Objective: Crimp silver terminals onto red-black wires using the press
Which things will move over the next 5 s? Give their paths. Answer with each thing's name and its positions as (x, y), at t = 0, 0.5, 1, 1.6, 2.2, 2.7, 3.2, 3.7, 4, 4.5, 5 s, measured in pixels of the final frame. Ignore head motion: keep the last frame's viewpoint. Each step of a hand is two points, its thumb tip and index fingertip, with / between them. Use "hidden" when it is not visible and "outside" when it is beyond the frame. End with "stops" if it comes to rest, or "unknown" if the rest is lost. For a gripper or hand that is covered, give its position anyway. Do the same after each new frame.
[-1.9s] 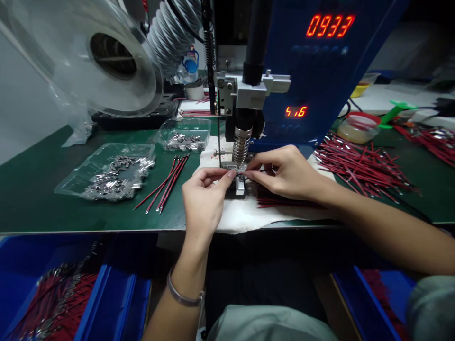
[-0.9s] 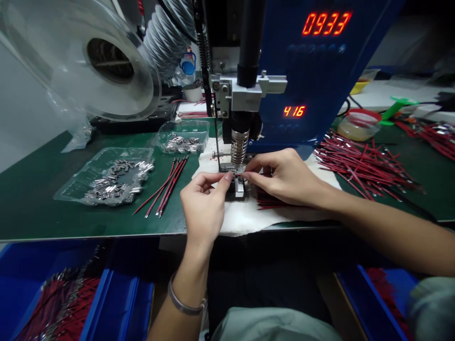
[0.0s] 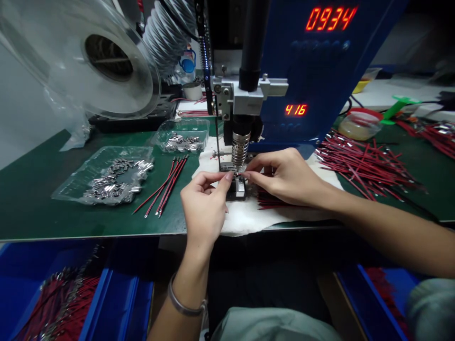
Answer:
silver terminal: (237, 174) (237, 174) (237, 174) (237, 174) (236, 175) (225, 170) (186, 127) (188, 136) hidden hidden hidden
left hand: (234, 173)/(229, 179) (234, 173)/(229, 179) (234, 174)/(229, 179) (233, 174)/(229, 178) (234, 175)/(228, 179) (226, 174)/(221, 171) (185, 126)/(183, 128) (190, 134)/(183, 136) (141, 138)/(131, 140) (136, 179)/(124, 179) (128, 183)/(116, 184)
right hand: (249, 175)/(247, 179) (249, 174)/(247, 179) (249, 174)/(247, 177) (249, 174)/(247, 178) (250, 176)/(245, 177) (254, 176)/(249, 177) (307, 171)/(288, 176) (354, 147)/(349, 149) (347, 151)/(343, 152) (274, 187)/(271, 188) (274, 185)/(268, 189)

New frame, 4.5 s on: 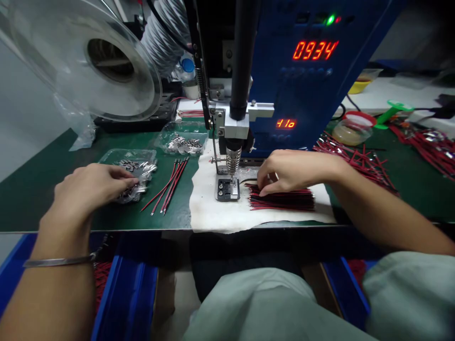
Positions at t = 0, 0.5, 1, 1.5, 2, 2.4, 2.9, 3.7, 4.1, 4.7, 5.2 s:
silver terminal: hidden (130, 185) (168, 162) (218, 172) (221, 171) (229, 178) stops
left hand: (142, 181)/(130, 180) (135, 185)/(123, 185) (168, 164)/(165, 160) (220, 173)/(220, 172) (222, 175)/(220, 170) (226, 179)/(223, 174) (228, 179)/(221, 179) (227, 180)/(223, 183) stops
right hand: (263, 192)/(261, 193) (264, 189)/(258, 193) (261, 184)/(258, 188) (259, 184)/(252, 186) (248, 179)/(244, 179) (243, 181)/(239, 183) stops

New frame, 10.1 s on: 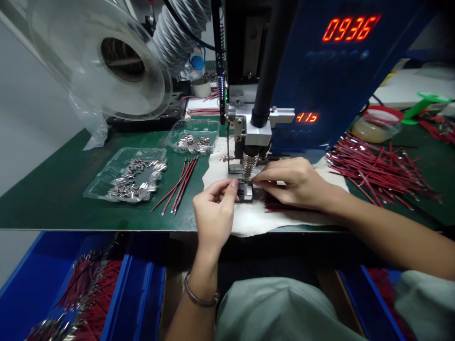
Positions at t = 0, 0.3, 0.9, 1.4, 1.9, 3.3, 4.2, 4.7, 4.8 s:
red-black wire: (273, 182) (273, 182) (274, 182) (279, 210) (184, 161) (180, 185) hidden hidden hidden
silver terminal: (241, 181) (241, 181) (241, 181) (240, 207) (184, 138) hidden hidden hidden hidden
left hand: (238, 182)/(239, 185) (239, 182)/(238, 185) (238, 183)/(237, 184) (266, 216)/(267, 221) (186, 173)/(187, 173) (143, 174)/(136, 174) (146, 176)/(135, 169) (147, 178)/(140, 180) (148, 178)/(140, 180)
right hand: (262, 185)/(256, 186) (262, 185)/(256, 186) (264, 183)/(256, 186) (268, 212)/(257, 214) (287, 182)/(281, 185) (277, 184)/(273, 187) (267, 182)/(260, 183) (266, 183)/(256, 184) (266, 183)/(255, 184)

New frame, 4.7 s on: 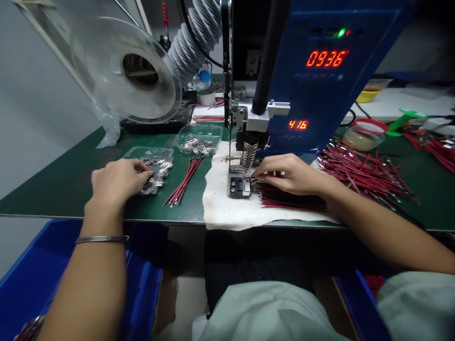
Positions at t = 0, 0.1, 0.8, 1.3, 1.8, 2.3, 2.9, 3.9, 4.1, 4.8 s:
silver terminal: hidden hidden (149, 172) (226, 169) (238, 172) (242, 174) stops
left hand: (155, 173)/(148, 176) (156, 173)/(148, 176) (153, 171)/(145, 175) (225, 166)/(222, 167) (237, 173)/(239, 170) (241, 175)/(242, 172) (242, 175)/(236, 175) (241, 176)/(237, 179) stops

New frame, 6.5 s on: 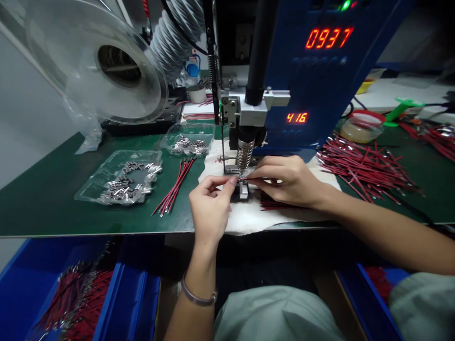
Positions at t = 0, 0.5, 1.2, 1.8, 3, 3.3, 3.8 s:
red-black wire: (269, 180) (269, 179) (270, 181) (269, 181) (270, 181) (274, 182) (245, 195)
silver terminal: (240, 178) (240, 178) (239, 179) (239, 179) (238, 180) (241, 180) (215, 183)
left hand: (237, 178)/(232, 182) (238, 178)/(234, 183) (238, 178)/(234, 183) (236, 179)/(234, 183) (231, 176)/(234, 184) (223, 181)/(228, 188) (256, 197)/(263, 207)
right hand: (256, 182)/(249, 180) (256, 182)/(250, 182) (257, 182)/(250, 183) (258, 182)/(250, 183) (258, 182)/(250, 183) (262, 185)/(254, 183) (274, 191)/(264, 181)

